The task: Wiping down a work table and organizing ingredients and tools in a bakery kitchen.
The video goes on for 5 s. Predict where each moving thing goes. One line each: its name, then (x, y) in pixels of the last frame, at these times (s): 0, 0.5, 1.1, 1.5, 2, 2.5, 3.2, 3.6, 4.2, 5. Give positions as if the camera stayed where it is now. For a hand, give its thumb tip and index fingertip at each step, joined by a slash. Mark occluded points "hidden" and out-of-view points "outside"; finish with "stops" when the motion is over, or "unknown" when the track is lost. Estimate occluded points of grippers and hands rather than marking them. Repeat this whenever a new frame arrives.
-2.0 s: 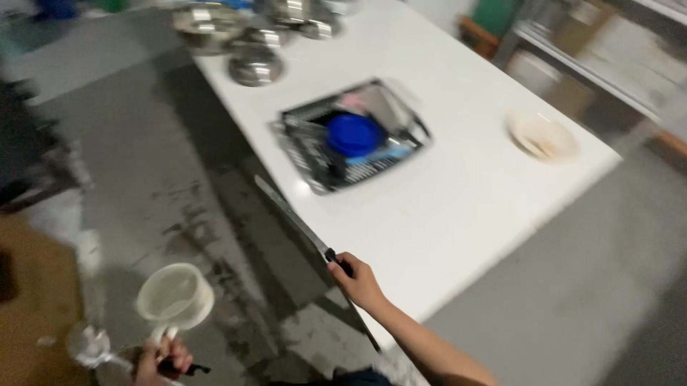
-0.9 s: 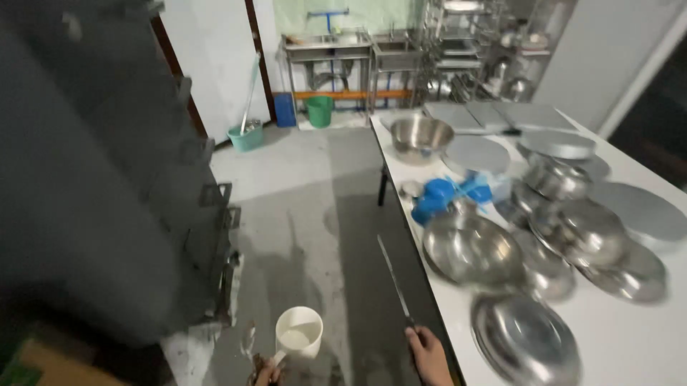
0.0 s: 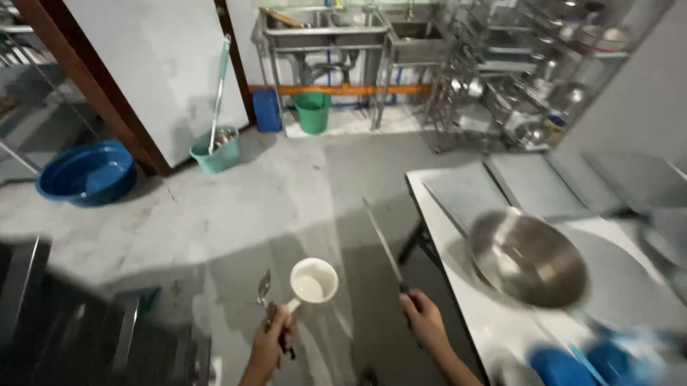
long black-handled knife: (391, 261) (349, 137) (323, 66) (335, 41) (322, 22) (311, 30) stops
white mug: (313, 282) (287, 174) (268, 71) (281, 38) (284, 17) (281, 9) (278, 31) (281, 43) (281, 34) (281, 34)
bunch of metal spoons and utensils: (270, 307) (256, 190) (248, 80) (263, 44) (270, 22) (269, 12) (269, 35) (271, 47) (292, 47) (301, 39)
left hand: (282, 308)/(286, 328) (267, 190)/(270, 200) (254, 81)/(256, 88) (268, 44)/(271, 50) (274, 22)/(275, 27) (274, 14)/(273, 18) (274, 36)/(276, 39) (276, 49)/(279, 52) (294, 49)/(294, 53) (302, 42)/(301, 46)
right hand: (403, 299)/(403, 302) (356, 152)/(356, 159) (326, 75)/(326, 80) (335, 46)/(335, 51) (324, 25)/(326, 30) (314, 32)/(318, 36) (312, 26)/(312, 28) (314, 26)/(314, 28) (314, 26)/(314, 29) (319, 29)/(320, 32)

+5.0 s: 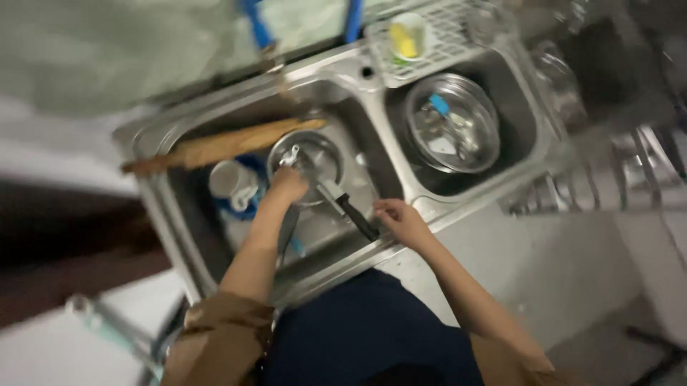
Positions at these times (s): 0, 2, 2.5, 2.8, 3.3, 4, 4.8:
left hand: (300, 182)/(296, 181) outside outside outside unknown

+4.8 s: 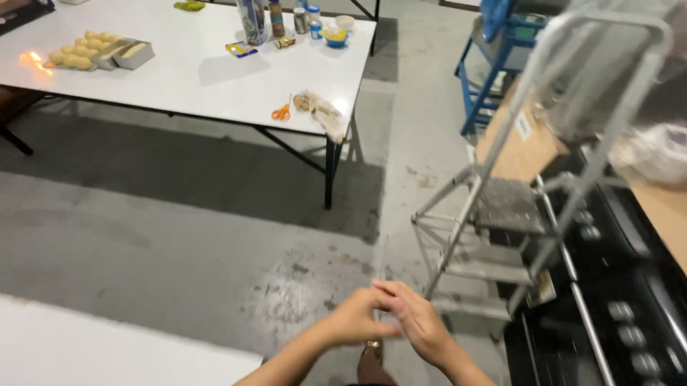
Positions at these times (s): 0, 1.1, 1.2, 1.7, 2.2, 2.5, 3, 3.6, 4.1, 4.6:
stack of handwritten papers: hidden outside outside outside outside outside outside outside (296, 80) hidden
left hand: (398, 334)/(403, 317) (399, 58)/(397, 60) (397, 50)/(395, 53) (361, 29)/(360, 33) (261, 8)/(259, 19) (252, 6)/(246, 7) (257, 3)/(254, 8) (260, 2)/(251, 4) (318, 85)/(303, 89) unknown
right hand: (396, 294)/(376, 286) (402, 51)/(401, 61) (407, 51)/(410, 61) (400, 13)/(402, 21) outside/(381, 3) outside/(369, 2) (361, 1)/(355, 3) (373, 26)/(370, 30) (361, 4)/(355, 7) outside

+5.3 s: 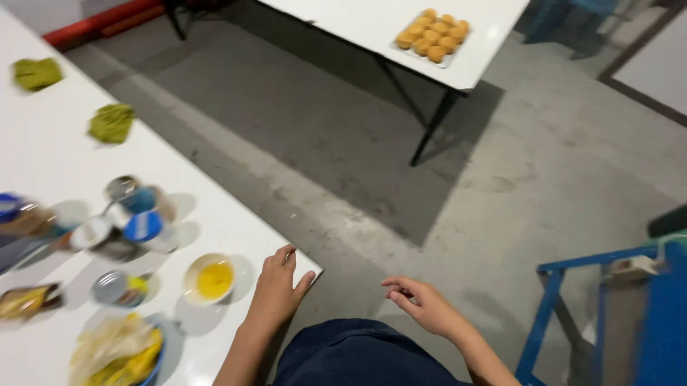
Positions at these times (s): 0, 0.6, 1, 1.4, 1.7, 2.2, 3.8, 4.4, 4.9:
tall clear container with white lid: outside outside outside outside outside outside (65, 168) (87, 91) (149, 23)
left hand: (311, 276)/(293, 258) (435, 199)/(441, 187) (422, 130)/(420, 121) (353, 94)/(341, 97) (312, 98)/(286, 104) (75, 140)/(39, 157) (36, 158)/(37, 174) unknown
right hand: (391, 294)/(383, 285) (445, 185)/(436, 181) (419, 128)/(411, 131) (360, 90)/(362, 99) (318, 74)/(313, 78) (217, 73)/(229, 80) (55, 102)/(56, 110) (90, 46)/(102, 55) outside

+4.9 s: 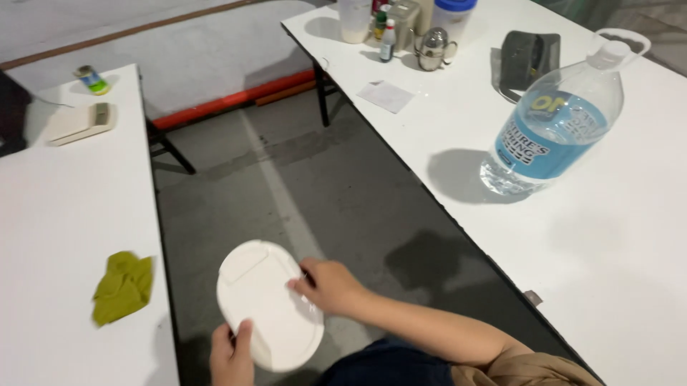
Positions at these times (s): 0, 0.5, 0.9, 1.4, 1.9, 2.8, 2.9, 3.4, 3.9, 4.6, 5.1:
tall clear container with white lid: (270, 306) (396, 151) (434, 96) (462, 49) (480, 21) hidden hidden hidden hidden hidden hidden
left hand: (245, 325)/(240, 323) (375, 162)/(371, 163) (423, 106)/(418, 104) (412, 81)/(418, 89) (362, 95)/(367, 105) (308, 125)/(309, 127) (282, 154)/(284, 154) (183, 323)/(186, 317) outside outside outside
right hand: (290, 285)/(302, 280) (417, 138)/(420, 148) (456, 95)/(466, 102) (470, 59)/(487, 54) (490, 19)/(506, 16) (327, 49)/(322, 50) (291, 74)/(286, 78) (136, 259)/(131, 267) outside outside outside

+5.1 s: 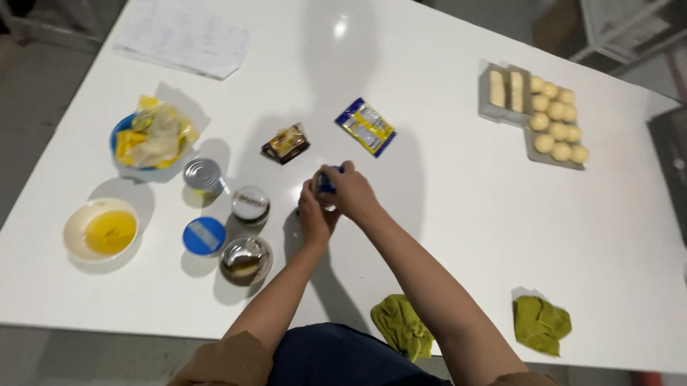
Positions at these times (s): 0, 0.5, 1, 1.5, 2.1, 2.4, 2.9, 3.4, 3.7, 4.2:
brown jar with blue lid: (327, 186) (329, 185) (324, 192) (386, 226) outside outside outside outside outside outside
dark jar with white lid and green label: (250, 206) (250, 206) (244, 204) (247, 208) outside outside outside outside outside outside
left hand: (344, 207)/(313, 178) (338, 206)/(319, 174) (288, 218)/(276, 173) (253, 212)/(247, 177) outside/(544, 370) outside outside outside outside outside
right hand: (326, 196)/(324, 165) (329, 202)/(322, 171) (320, 210)/(325, 171) (383, 243)/(408, 207) outside outside outside outside outside outside

